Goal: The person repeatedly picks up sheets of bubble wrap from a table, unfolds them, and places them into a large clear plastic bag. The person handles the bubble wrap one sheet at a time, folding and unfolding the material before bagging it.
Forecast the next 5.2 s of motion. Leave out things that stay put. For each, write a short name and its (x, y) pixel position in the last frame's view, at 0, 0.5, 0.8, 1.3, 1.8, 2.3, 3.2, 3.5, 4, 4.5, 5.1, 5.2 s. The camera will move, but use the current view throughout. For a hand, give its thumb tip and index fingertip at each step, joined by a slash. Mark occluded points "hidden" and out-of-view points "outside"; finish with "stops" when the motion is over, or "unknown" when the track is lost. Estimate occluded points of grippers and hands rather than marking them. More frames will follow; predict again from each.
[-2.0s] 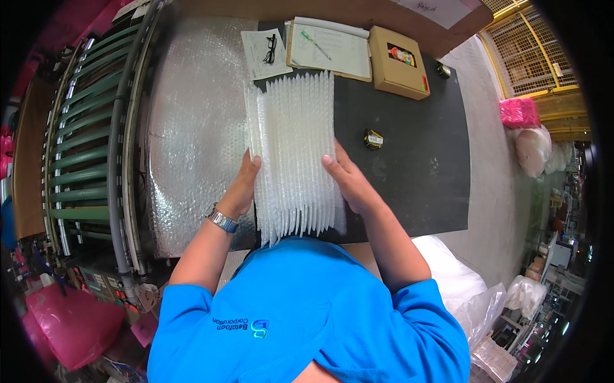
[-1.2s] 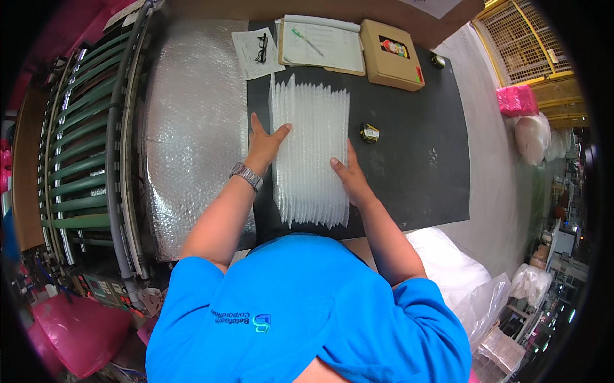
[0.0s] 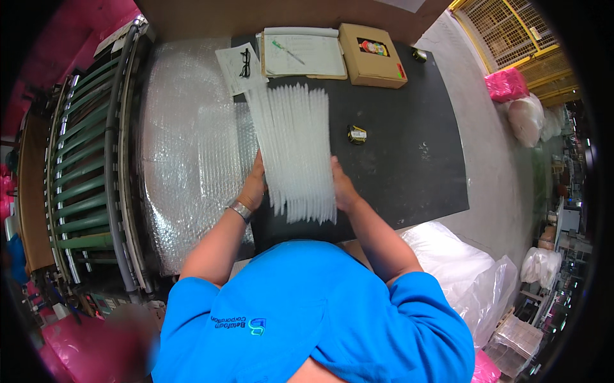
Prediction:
stack of bubble wrap sheets: (296, 151) (336, 139) (322, 153) (319, 151) (326, 141) (320, 140) (335, 139) (333, 110) (313, 148) (353, 146) (332, 129) (331, 127)
left hand: (259, 153)/(263, 150) (268, 117)/(277, 110) (269, 150)/(275, 147) (272, 164)/(273, 150) (277, 155)/(279, 144) (278, 167)/(281, 162) (277, 161)/(283, 133) (262, 157)/(267, 121) (280, 153)/(284, 151) (279, 145)/(281, 116) (282, 161)/(282, 145) (281, 163)/(279, 146)
right hand: (336, 154)/(318, 151) (366, 150)/(344, 141) (352, 148)/(337, 143) (357, 152)/(343, 146) (366, 137)/(346, 137) (351, 156)/(337, 156) (410, 156)/(386, 129) (407, 164)/(390, 128) (342, 150)/(331, 148) (374, 154)/(358, 145) (366, 150)/(354, 141) (366, 151)/(351, 143)

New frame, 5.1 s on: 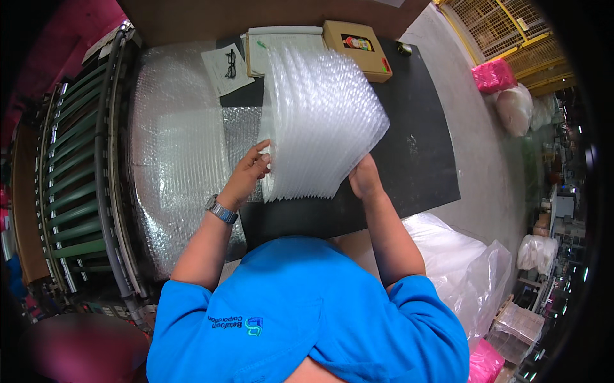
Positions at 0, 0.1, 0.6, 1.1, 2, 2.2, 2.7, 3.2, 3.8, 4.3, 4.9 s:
stack of bubble wrap sheets: (317, 124) (315, 123) (302, 144) (315, 148) (306, 149) (299, 149) (357, 132) (336, 154) (301, 174) (315, 143) (297, 150)
left hand: (268, 159)/(267, 144) (268, 161)/(265, 144) (266, 154)/(266, 149) (308, 160)/(295, 154) (301, 167)/(294, 157) (296, 169)/(290, 157) (246, 158)/(253, 153) (252, 143)/(270, 154) (223, 152)/(227, 156) (145, 141)/(169, 145) (124, 87)/(148, 100)
right hand: (352, 143)/(339, 136) (352, 145)/(337, 138) (337, 126)/(331, 129) (311, 158)/(345, 126) (302, 168)/(329, 135) (295, 173)/(321, 134) (406, 171)/(381, 139) (401, 191)/(370, 158) (373, 227)/(352, 174) (375, 212)/(356, 158) (361, 227)/(345, 161)

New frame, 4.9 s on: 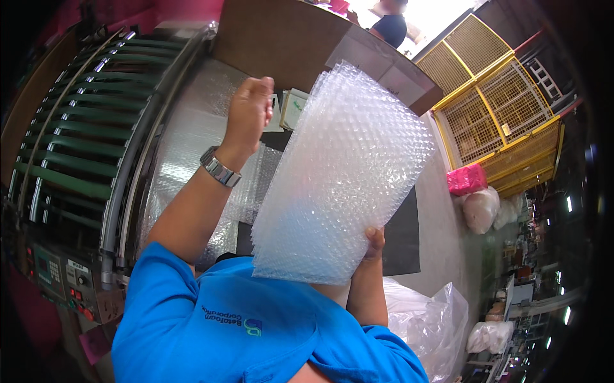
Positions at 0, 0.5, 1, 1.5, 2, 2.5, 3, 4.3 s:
stack of bubble wrap sheets: (336, 177) (334, 182) (333, 183) (335, 184) (333, 178) (366, 178) (368, 181) (285, 159)
left hand: (270, 77)/(274, 96) (257, 60)/(260, 72) (282, 58)/(283, 78) (277, 40)/(280, 56) (292, 77)/(296, 99) (274, 136)/(278, 146) (270, 141)/(272, 157) (235, 162)/(268, 164)
right hand: (370, 230)/(360, 195) (372, 234)/(356, 200) (370, 235)/(353, 202) (371, 236)/(356, 202) (369, 228)/(365, 192) (402, 218)/(381, 194) (402, 215)/(382, 192) (379, 196)/(356, 181)

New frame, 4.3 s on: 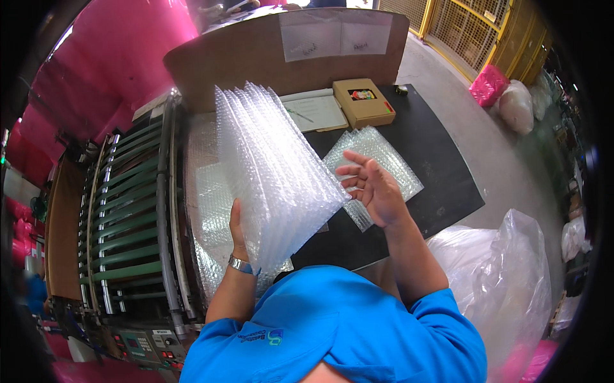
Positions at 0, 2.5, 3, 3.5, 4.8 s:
stack of bubble wrap sheets: (273, 174) (541, 346) (519, 316) (519, 316) hidden
stack of bubble wrap sheets: (376, 172) (376, 172) (376, 172) (376, 172) (366, 180)
left hand: (234, 199)/(268, 184) (489, 317)/(514, 293) (468, 308)/(483, 298) (428, 301)/(442, 285) (315, 248)/(312, 239)

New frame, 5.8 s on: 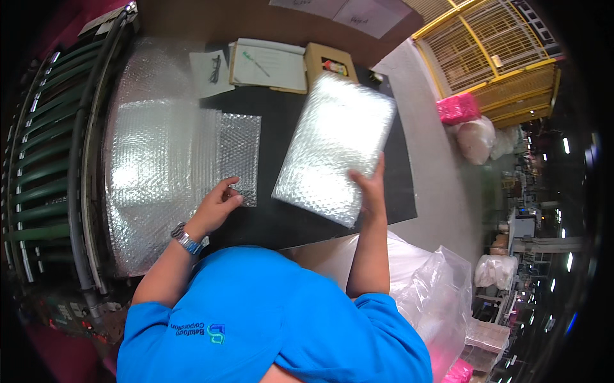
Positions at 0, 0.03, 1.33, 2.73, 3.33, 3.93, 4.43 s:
stack of bubble wrap sheets: (336, 148) (348, 142) (332, 151) (335, 147) (356, 156) (340, 151) (326, 154)
left hand: (241, 199)/(239, 180) (240, 199)/(238, 180) (254, 47)/(257, 58) (262, 99)/(254, 118) (223, 126)/(227, 135) (272, 115)/(270, 127) (273, 93)/(273, 106)
right hand: (353, 169)/(374, 150) (366, 172)/(377, 152) (371, 216)/(358, 174) (363, 215)/(371, 166) (390, 197)/(367, 173) (364, 206)/(383, 168) (356, 214)/(363, 169)

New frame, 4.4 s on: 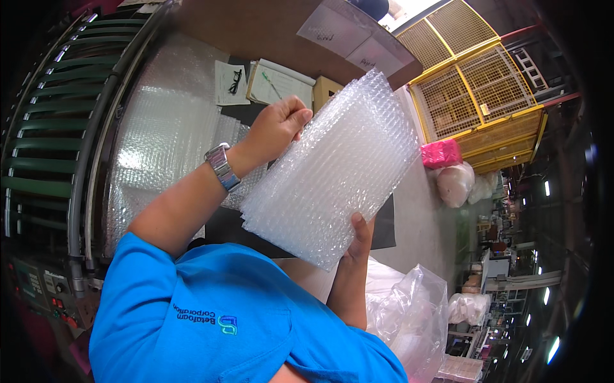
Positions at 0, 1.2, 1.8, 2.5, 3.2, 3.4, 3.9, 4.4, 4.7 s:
stack of bubble wrap sheets: (333, 170) (352, 182) (342, 173) (343, 178) (280, 150) (268, 140) (280, 139) (289, 145) (300, 149)
left hand: (312, 110)/(308, 121) (274, 123)/(275, 112) (300, 129)/(298, 133) (265, 114)/(264, 125) (237, 158)/(255, 162) (222, 145)/(252, 151) (220, 148)/(248, 148) (219, 156)/(248, 153) (245, 175)/(268, 162)
right hand: (357, 217)/(361, 186) (387, 212)/(365, 191) (374, 221)/(357, 194) (373, 206)/(361, 188) (394, 184)/(364, 154) (391, 183)/(376, 166) (356, 194)/(348, 189) (370, 207)/(360, 212) (411, 226)/(392, 209)

